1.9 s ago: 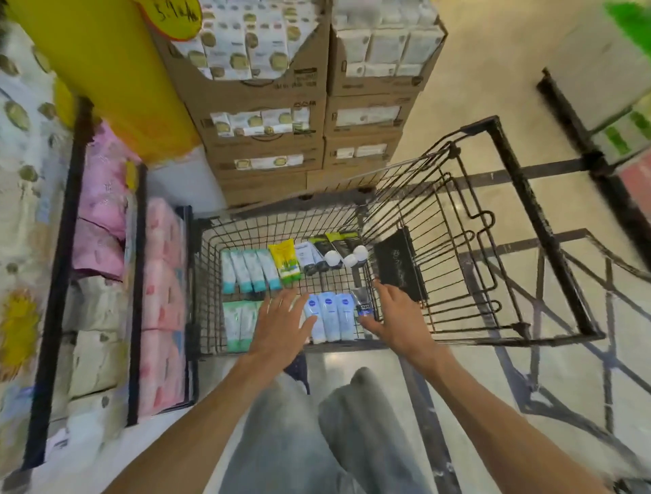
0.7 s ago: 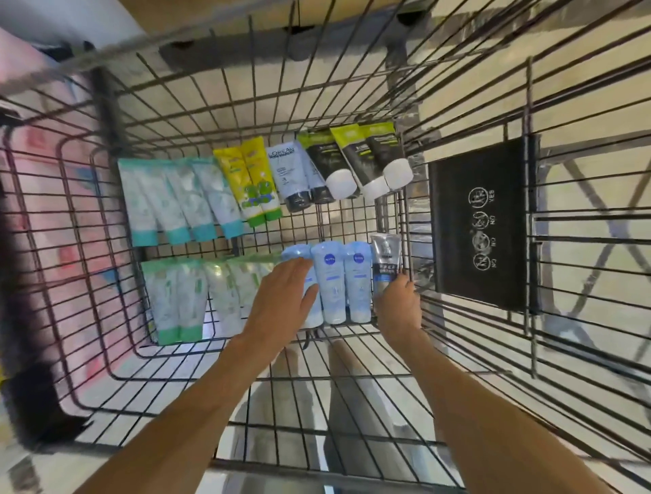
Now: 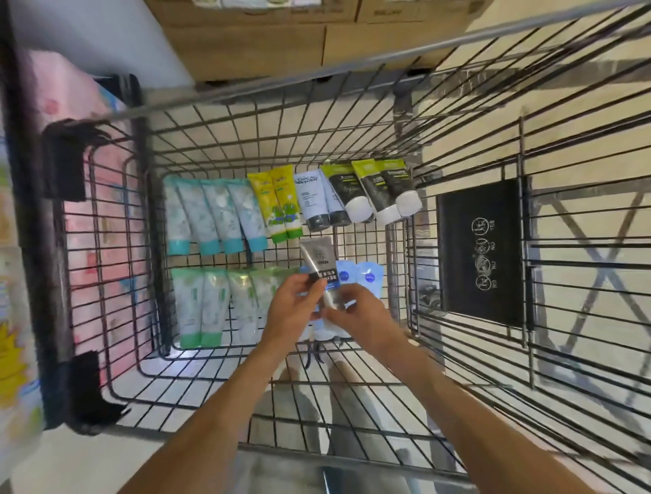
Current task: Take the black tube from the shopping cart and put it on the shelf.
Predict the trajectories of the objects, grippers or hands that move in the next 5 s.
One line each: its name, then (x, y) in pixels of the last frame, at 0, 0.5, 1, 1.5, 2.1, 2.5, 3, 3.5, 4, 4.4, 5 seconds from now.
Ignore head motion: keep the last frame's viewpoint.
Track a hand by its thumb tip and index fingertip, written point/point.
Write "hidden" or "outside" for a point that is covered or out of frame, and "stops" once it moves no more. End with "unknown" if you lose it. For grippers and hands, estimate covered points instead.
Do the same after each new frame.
silver-black men's face wash tube: (322, 269) (270, 275) (263, 274) (265, 273) (253, 324) (172, 460) outside outside outside outside hidden
black tube with green end: (347, 190) (347, 190) (347, 193) (346, 237) (359, 281) (335, 325) outside outside outside outside hidden
left hand: (323, 282)/(319, 281) (274, 287)/(266, 280) (268, 283)/(259, 277) (271, 286)/(261, 278) (252, 348)/(247, 333) (191, 488)/(166, 467) outside outside outside outside unknown
right hand: (325, 308)/(332, 296) (349, 216)/(372, 206) (347, 208)/(371, 208) (340, 259)/(348, 249) (357, 336)/(369, 309) (350, 441)/(358, 393) outside outside outside outside unknown

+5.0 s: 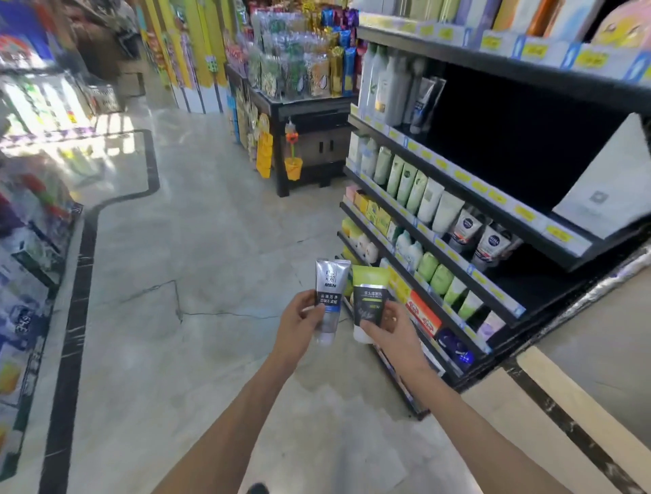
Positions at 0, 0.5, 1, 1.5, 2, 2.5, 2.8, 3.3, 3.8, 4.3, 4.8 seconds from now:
silver-black men's face wash tube: (330, 298) (345, 193) (378, 120) (407, 97) (406, 106) stops
black tube with green end: (369, 300) (372, 195) (394, 137) (424, 100) (424, 116) (426, 118) (426, 118) (431, 116) (443, 111) stops
left hand: (323, 307)/(322, 295) (338, 199)/(340, 193) (371, 125)/(374, 119) (398, 102)/(402, 95) (396, 111)/(401, 104) (407, 117)/(403, 100) (406, 118)/(400, 97) (393, 136)/(393, 128) (393, 136)/(392, 129) (389, 138)/(393, 127) (375, 162)/(388, 148)
right hand: (362, 324)/(376, 304) (364, 215)/(381, 208) (386, 154)/(403, 151) (416, 116)/(434, 113) (416, 134)/(433, 127) (417, 137)/(435, 129) (419, 135)/(436, 128) (425, 133)/(438, 128) (437, 126)/(449, 126) (421, 129)/(444, 129) (392, 169)/(421, 156)

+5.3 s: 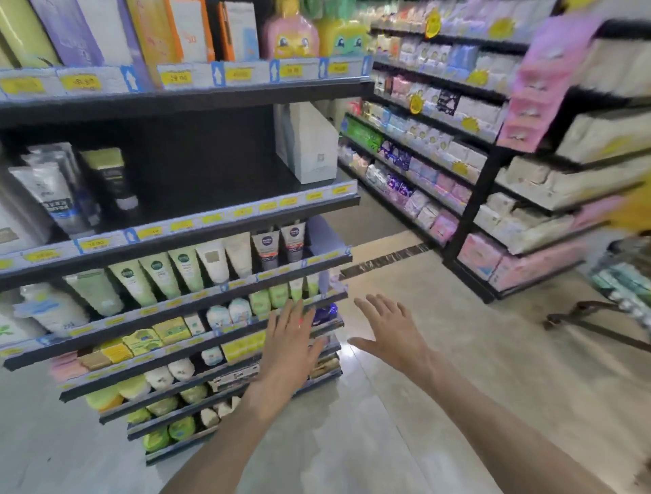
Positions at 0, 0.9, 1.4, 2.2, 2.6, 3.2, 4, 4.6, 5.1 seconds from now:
left hand: (325, 329)/(313, 303) (648, 348)/(620, 333) outside outside outside outside outside outside outside
right hand: (347, 336)/(356, 299) outside outside outside outside outside outside outside outside

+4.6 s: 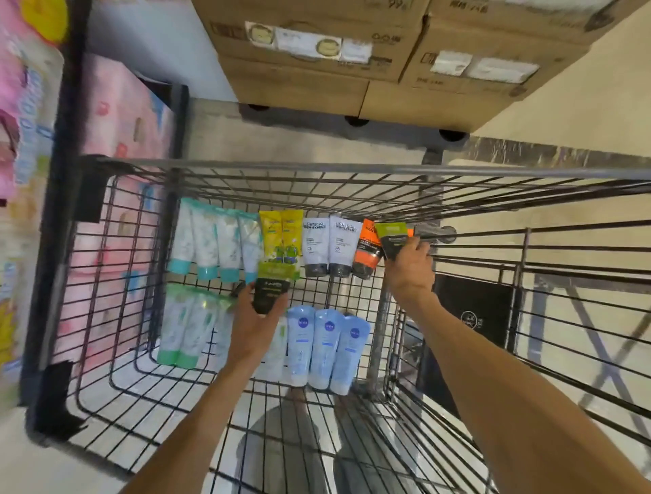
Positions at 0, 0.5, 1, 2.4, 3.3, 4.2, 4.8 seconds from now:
black tube with green end: (272, 290) (280, 309) (258, 461) hidden hidden hidden hidden
black tube with green end: (395, 245) (386, 302) (410, 389) hidden hidden hidden hidden
left hand: (279, 301)/(267, 288) (296, 327)/(278, 309) (292, 466)/(247, 415) unknown
right hand: (392, 260)/(417, 239) (371, 335)/(392, 327) (388, 466)/(429, 427) unknown

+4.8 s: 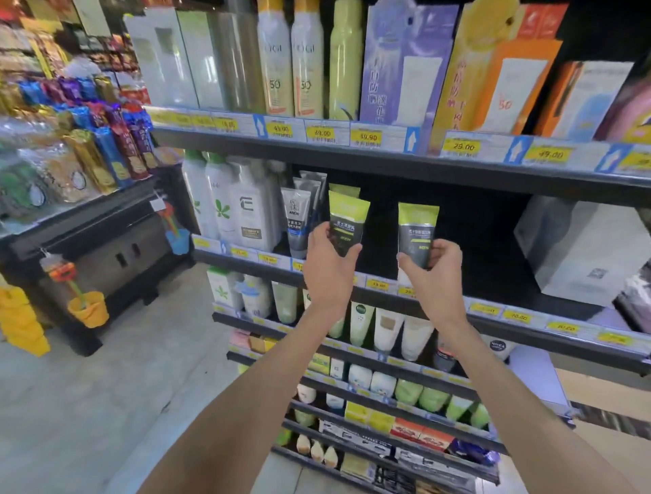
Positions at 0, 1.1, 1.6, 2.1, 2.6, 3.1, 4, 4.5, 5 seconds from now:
black tube with green end: (346, 226) (340, 215) (337, 214) (333, 205) (333, 205) (333, 205) (333, 205) (333, 205) hidden
black tube with green end: (415, 239) (403, 248) (404, 247) (402, 248) (348, 239) (334, 233) (332, 234) (332, 234) hidden
left hand: (357, 244)/(327, 225) (350, 237)/(326, 219) (350, 236)/(324, 221) (347, 247)/(332, 242) (328, 280)/(313, 269) (326, 280)/(312, 270) (322, 339)/(321, 301) outside/(453, 441) outside
right hand: (398, 255)/(431, 243) (387, 263)/(416, 247) (387, 264)/(416, 248) (402, 261)/(414, 245) (349, 253)/(361, 242) (332, 247)/(346, 239) (357, 344)/(394, 305) outside outside

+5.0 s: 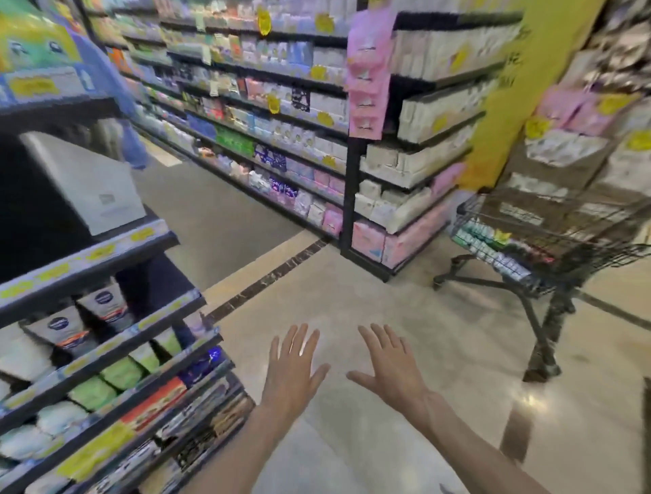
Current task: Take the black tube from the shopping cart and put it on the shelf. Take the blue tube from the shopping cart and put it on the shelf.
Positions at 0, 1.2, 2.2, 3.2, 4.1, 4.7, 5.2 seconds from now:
light blue Nivea tube: hidden hidden (506, 273) (506, 273) (504, 261) (492, 252) (516, 232)
light blue Nivea tube: hidden hidden (521, 271) (521, 271) (525, 273) (522, 275) (545, 242)
left hand: (326, 365)/(314, 344) (506, 238)/(500, 232) (536, 213)/(531, 213) (515, 265)/(508, 260) (512, 253)/(507, 250) (499, 245)/(498, 243) (523, 222)/(518, 222)
right hand: (346, 372)/(362, 326) (518, 241)/(540, 234) (547, 213)/(559, 213) (530, 261)/(537, 263) (528, 270)/(533, 279) (519, 271)/(522, 276) (542, 237)/(547, 243)

